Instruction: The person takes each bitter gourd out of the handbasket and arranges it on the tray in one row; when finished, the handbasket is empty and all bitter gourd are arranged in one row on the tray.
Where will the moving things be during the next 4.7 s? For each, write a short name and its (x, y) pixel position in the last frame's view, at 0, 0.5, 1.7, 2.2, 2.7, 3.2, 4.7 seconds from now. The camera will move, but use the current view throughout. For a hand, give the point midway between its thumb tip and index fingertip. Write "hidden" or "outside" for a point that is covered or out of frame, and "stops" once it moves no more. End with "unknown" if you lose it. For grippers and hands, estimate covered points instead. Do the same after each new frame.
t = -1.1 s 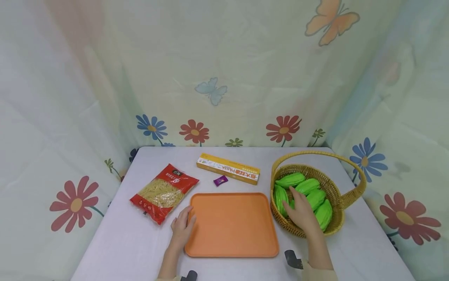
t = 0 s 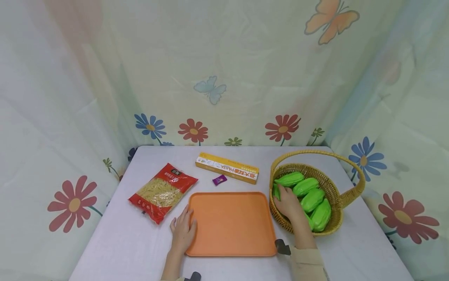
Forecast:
green bitter gourd: (277, 195) (277, 195) (281, 194) (276, 200) (253, 205) (232, 217) (202, 221)
right hand: (286, 190) (285, 190) (292, 184) (285, 190) (262, 195) (241, 208) (211, 212)

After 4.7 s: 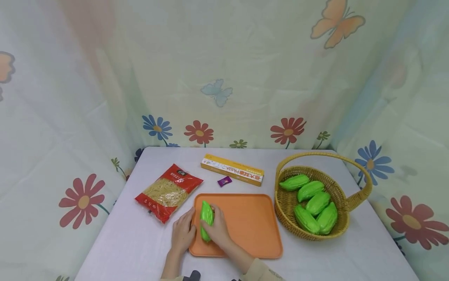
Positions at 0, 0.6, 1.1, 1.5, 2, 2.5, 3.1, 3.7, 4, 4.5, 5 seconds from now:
green bitter gourd: (307, 219) (307, 219) (307, 219) (307, 219) (307, 219) (307, 219) (307, 219) (307, 219) (307, 219) (298, 212) (295, 212)
right hand: (216, 213) (214, 212) (215, 212) (223, 203) (235, 195) (258, 185) (294, 190) (314, 203) (314, 205) (305, 210) (302, 209)

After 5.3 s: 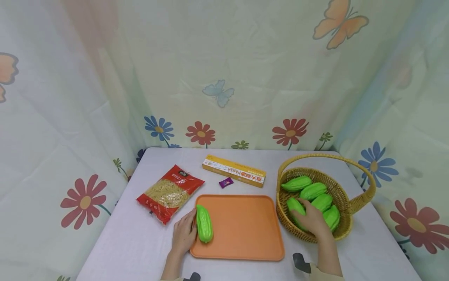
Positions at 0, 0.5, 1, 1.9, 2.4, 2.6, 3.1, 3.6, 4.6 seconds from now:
green bitter gourd: (297, 212) (297, 206) (288, 207) (255, 209) (243, 214) (240, 216) (229, 220) (221, 221) (216, 222)
right hand: (304, 204) (309, 194) (301, 195) (265, 202) (253, 204) (249, 206) (238, 210) (230, 211) (229, 211)

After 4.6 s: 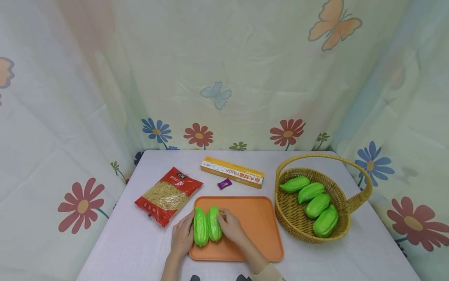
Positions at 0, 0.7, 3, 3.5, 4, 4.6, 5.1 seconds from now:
green bitter gourd: (311, 192) (311, 192) (311, 192) (306, 196) (305, 197) (306, 194) (304, 185)
right hand: (228, 212) (244, 204) (326, 181) (322, 183) (320, 184) (321, 183) (323, 174)

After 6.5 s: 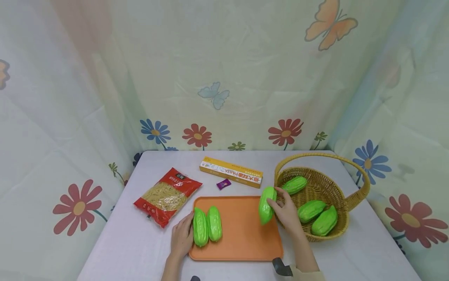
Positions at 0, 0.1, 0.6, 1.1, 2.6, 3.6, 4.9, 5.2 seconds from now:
green bitter gourd: (267, 205) (263, 207) (244, 213) (232, 221) (229, 224) stops
right hand: (281, 192) (276, 194) (255, 200) (242, 208) (250, 199) (298, 174) (312, 176) unknown

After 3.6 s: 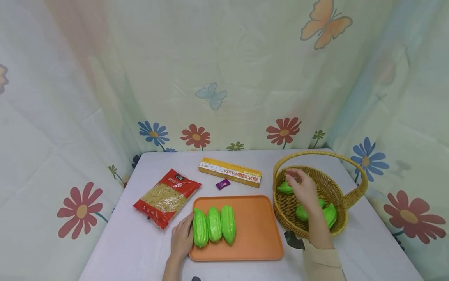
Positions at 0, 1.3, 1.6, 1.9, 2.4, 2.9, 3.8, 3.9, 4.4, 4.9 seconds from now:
green bitter gourd: (286, 187) (291, 185) (288, 186) (285, 188) (285, 181) (284, 181) (276, 196) (274, 198) (259, 209) (247, 219)
right hand: (296, 172) (311, 175) unknown

